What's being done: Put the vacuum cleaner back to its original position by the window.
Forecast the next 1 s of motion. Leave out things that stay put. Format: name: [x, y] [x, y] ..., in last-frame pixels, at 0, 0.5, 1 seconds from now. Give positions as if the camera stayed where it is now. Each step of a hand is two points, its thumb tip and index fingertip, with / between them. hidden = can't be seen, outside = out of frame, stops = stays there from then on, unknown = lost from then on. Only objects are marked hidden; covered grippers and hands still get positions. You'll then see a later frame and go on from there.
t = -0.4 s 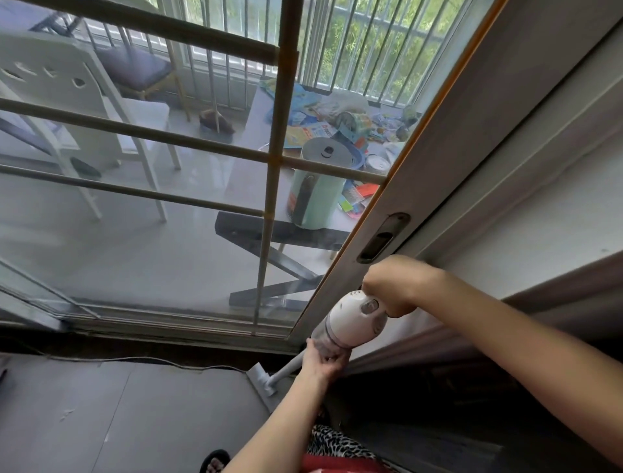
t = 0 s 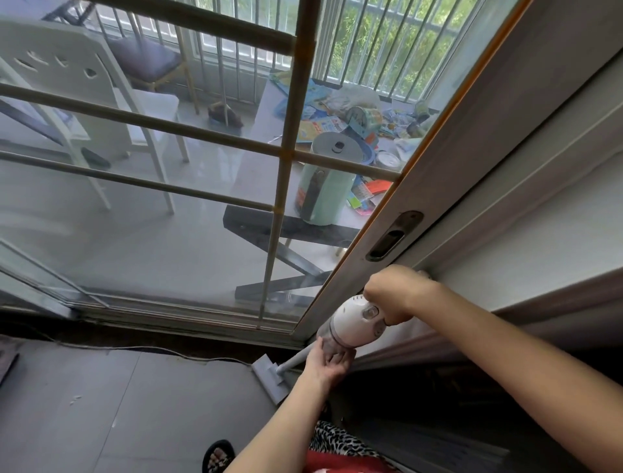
left hand: [326, 332]/[341, 345] [326, 332]/[342, 345] [321, 339]/[326, 353]
right hand: [389, 306]/[389, 303] [374, 329]/[383, 301] [348, 314]/[355, 285]

